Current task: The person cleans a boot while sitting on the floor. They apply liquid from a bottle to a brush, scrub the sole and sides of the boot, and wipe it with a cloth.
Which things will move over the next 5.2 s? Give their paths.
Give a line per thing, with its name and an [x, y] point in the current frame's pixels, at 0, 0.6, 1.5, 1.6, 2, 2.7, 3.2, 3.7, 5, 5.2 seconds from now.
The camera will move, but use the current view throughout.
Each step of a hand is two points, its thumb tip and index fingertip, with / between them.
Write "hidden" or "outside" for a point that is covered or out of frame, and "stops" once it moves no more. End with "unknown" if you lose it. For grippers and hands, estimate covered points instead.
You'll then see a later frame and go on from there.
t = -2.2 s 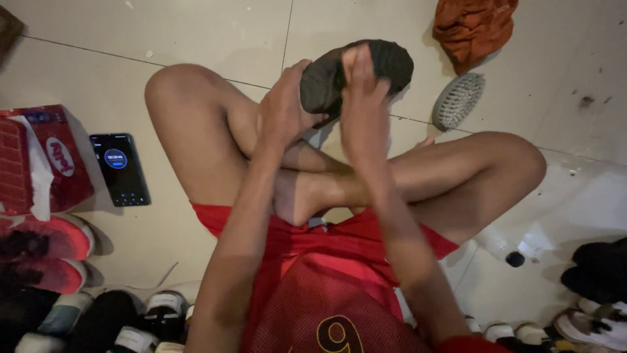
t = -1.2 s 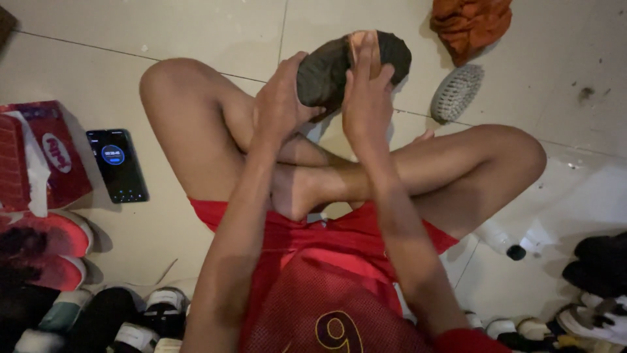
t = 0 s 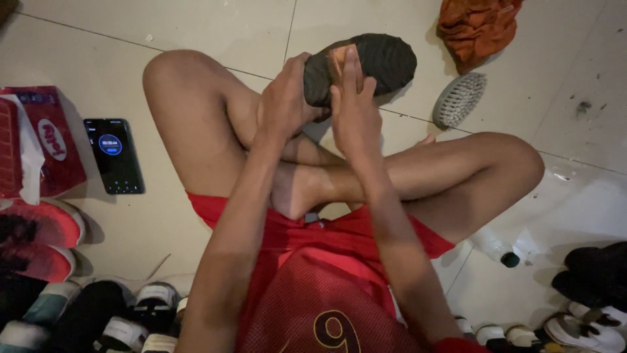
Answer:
brown boot with dark sole: [362, 67] [361, 67] [337, 48] [339, 47] [338, 45] [340, 51] [342, 47] [339, 48] stops
small wooden brush: [344, 68] [337, 79] [395, 108] stops
white plastic bottle: [490, 246] [490, 246] [490, 246] [490, 246] [490, 246] [444, 221] [382, 191] [390, 193] [382, 201] [370, 198]
black bottle cap: [509, 260] [509, 260] [509, 260] [509, 260] [509, 260] [466, 170] [400, 156] [435, 168] [410, 196] [362, 193]
left hand: [326, 107]/[309, 55] [321, 100]/[311, 58] [315, 90]/[279, 35] [316, 90]/[278, 35] [324, 89]/[280, 35] [325, 93]/[278, 43] [327, 92]/[279, 42] [326, 92]/[272, 40] [322, 89]/[274, 53] [349, 176]/[354, 162]
right hand: [332, 92]/[352, 53] [323, 106]/[341, 68] [422, 118]/[434, 114] [450, 156]/[483, 168] [464, 241]/[487, 268] [468, 246]/[441, 217] [395, 188]/[377, 178] [375, 211]/[386, 187] [362, 216]/[378, 189] [352, 217]/[380, 190]

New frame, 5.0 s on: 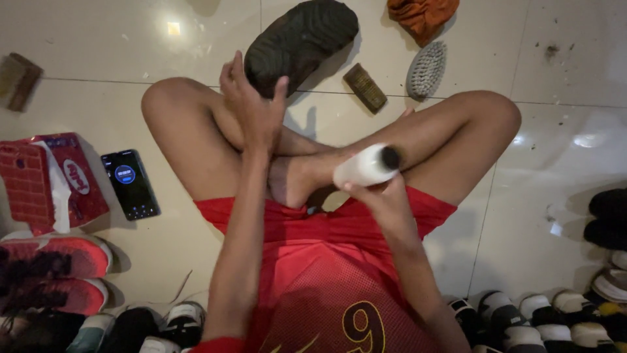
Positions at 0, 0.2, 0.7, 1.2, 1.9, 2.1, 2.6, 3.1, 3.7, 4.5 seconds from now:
white plastic bottle: [365, 168] [351, 165] [355, 163] [352, 156] [397, 90] [399, 78] [394, 77] [389, 76] stops
black bottle cap: [389, 157] [344, 162] [346, 164] [327, 160] [304, 138] [292, 140] stops
left hand: [287, 78]/[240, 56] [321, 141]/[323, 128] [351, 173]/[345, 146] [344, 151]/[315, 161] [304, 126]/[305, 142] [286, 128]/[297, 141] [290, 130]/[298, 145] stops
right hand: [346, 181]/[357, 156] [336, 182]/[355, 151] [340, 173]/[347, 144] [351, 155]/[364, 137] [393, 106]/[410, 78] [405, 96]/[408, 63] [408, 92]/[405, 65] [405, 91]/[404, 63] [401, 94]/[398, 68] [401, 91]/[400, 63]

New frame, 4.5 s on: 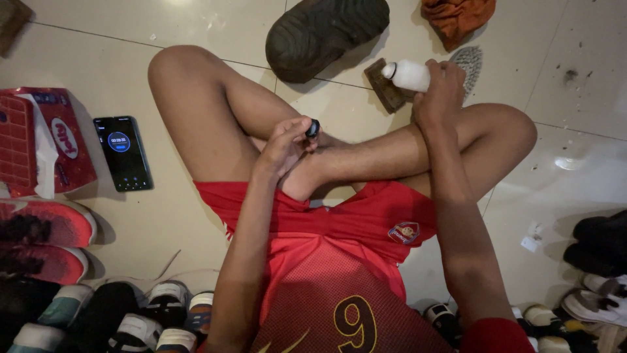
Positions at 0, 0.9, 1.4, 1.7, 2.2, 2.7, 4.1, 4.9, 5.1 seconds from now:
white plastic bottle: [411, 76] [410, 75] [411, 74] [411, 77] [375, 124] [366, 136] [379, 146] [384, 181] [387, 171]
black bottle cap: [312, 127] [312, 127] [311, 128] [314, 127] [360, 118] [366, 137] [392, 146] [398, 183] [397, 175]
left hand: [311, 121]/[317, 134] [311, 120]/[317, 132] [311, 121]/[317, 132] [314, 123]/[318, 133] [368, 130]/[356, 107] [368, 146]/[365, 123] [380, 155]/[391, 131] [400, 197]/[390, 168] [400, 188]/[380, 165]
right hand: [423, 94]/[428, 64] [423, 93]/[429, 61] [421, 93]/[427, 61] [415, 94]/[419, 66] [359, 133]/[375, 107] [345, 148]/[362, 118] [357, 155]/[366, 123] [366, 191]/[369, 159] [368, 179]/[386, 151]

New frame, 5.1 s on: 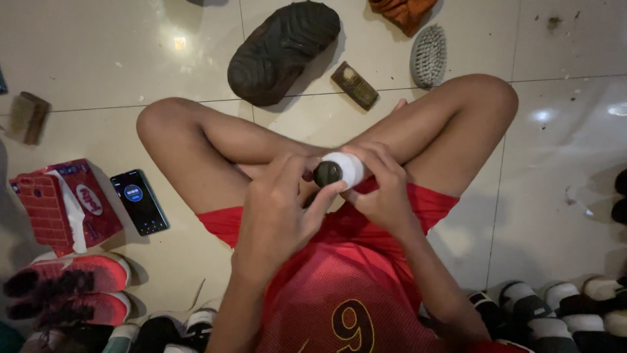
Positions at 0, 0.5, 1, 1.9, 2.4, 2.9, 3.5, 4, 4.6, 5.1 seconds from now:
brown boot with dark sole: [283, 52] [283, 52] [283, 52] [283, 52] [283, 52] [283, 52] [283, 52] [287, 55] [324, 78] [324, 72]
small wooden brush: [355, 85] [355, 85] [355, 85] [355, 85] [355, 85] [355, 85] [352, 89] [338, 102] [341, 95] [323, 80]
white plastic bottle: [345, 170] [361, 226] [414, 249] [498, 200] stops
black bottle cap: [327, 175] [366, 220] [464, 239] [520, 209] stops
orange cloth: [403, 11] [403, 11] [403, 11] [421, 3] [432, 85] [309, 126] [193, 62] [200, 69] stops
left hand: [342, 185]/[320, 167] [372, 236]/[393, 211] [439, 191]/[465, 186] [411, 33]/[421, 8] [432, 140]/[438, 125] [298, 139]/[293, 131] [210, 58]/[194, 57] [280, 101]/[238, 61] [315, 121]/[288, 71] [315, 114]/[288, 72]
right hand: [335, 180]/[344, 151] [347, 230]/[335, 203] [444, 193]/[467, 161] [467, 200]/[500, 206] [450, 85]/[455, 73] [360, 144]/[357, 121] [347, 112]/[367, 78] [331, 120]/[347, 98] [336, 84]/[347, 66] [315, 97]/[331, 73]

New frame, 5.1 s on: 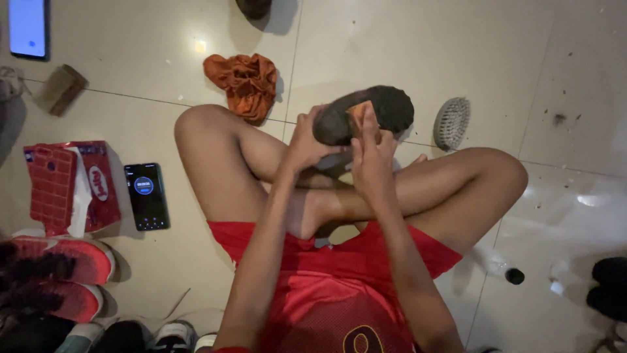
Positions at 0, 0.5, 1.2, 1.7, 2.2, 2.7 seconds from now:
brown boot with dark sole: [361, 114] [364, 110] [370, 111] [374, 114] [376, 113] [371, 113]
small wooden brush: [363, 122] [358, 104] [359, 100] [368, 120] [382, 125] [376, 118]
left hand: [348, 150]/[330, 106] [344, 143]/[330, 107] [343, 144]/[340, 109] [338, 143]/[349, 101] [337, 139]/[349, 94] [336, 141]/[344, 100]
right hand: [353, 136]/[373, 118] [353, 123]/[360, 92] [356, 119]/[361, 89] [364, 136]/[368, 106] [377, 144]/[378, 116] [378, 143]/[376, 113]

